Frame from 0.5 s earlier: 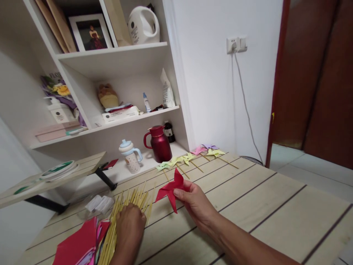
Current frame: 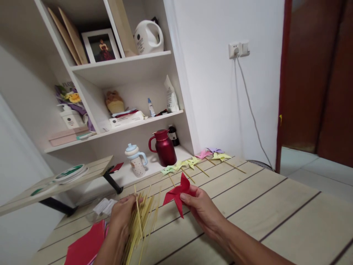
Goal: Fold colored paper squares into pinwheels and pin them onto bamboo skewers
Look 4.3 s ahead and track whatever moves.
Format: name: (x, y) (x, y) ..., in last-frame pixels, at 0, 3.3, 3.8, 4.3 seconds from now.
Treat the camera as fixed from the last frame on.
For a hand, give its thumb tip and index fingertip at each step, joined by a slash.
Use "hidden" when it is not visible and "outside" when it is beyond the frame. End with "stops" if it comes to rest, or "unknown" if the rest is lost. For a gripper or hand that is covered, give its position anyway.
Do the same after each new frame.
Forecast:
red paper pinwheel: (178, 193) (178, 237) stops
bamboo skewer: (138, 211) hidden hidden (147, 229)
right hand: (180, 197)/(179, 190) (176, 230)/(173, 237) (175, 232)/(174, 237) (175, 227)/(174, 235)

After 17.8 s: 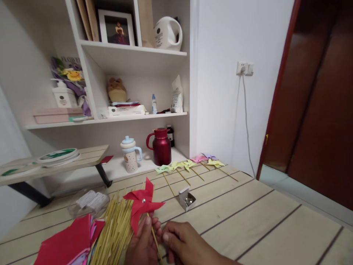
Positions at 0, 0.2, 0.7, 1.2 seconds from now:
left hand: (155, 220)/(150, 217) (150, 219)/(150, 213) (155, 219)/(151, 215) (148, 219)/(147, 213)
right hand: (160, 238)/(165, 249) (161, 246)/(164, 252) (161, 264)/(168, 262) (161, 233)/(163, 252)

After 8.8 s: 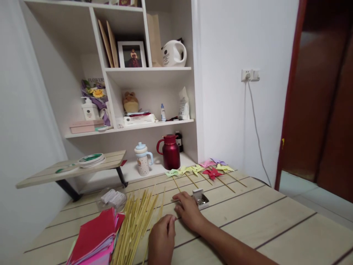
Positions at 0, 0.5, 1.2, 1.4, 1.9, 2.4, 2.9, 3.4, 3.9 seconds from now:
red paper square: (95, 233) (95, 233) (95, 233) (95, 233) (111, 220) (112, 219) (112, 220) (116, 218) (116, 216)
left hand: (173, 217)/(179, 225) (153, 204)/(157, 200) (105, 229)/(108, 222) (104, 235)/(104, 225) (103, 238)/(106, 223) (101, 233)/(104, 222) (97, 226)/(102, 224) (102, 232)/(106, 226) (98, 223)/(99, 223)
right hand: (179, 208)/(173, 200) (177, 213)/(170, 206) (176, 215)/(170, 214) (176, 216)/(170, 215) (176, 217)/(170, 215) stops

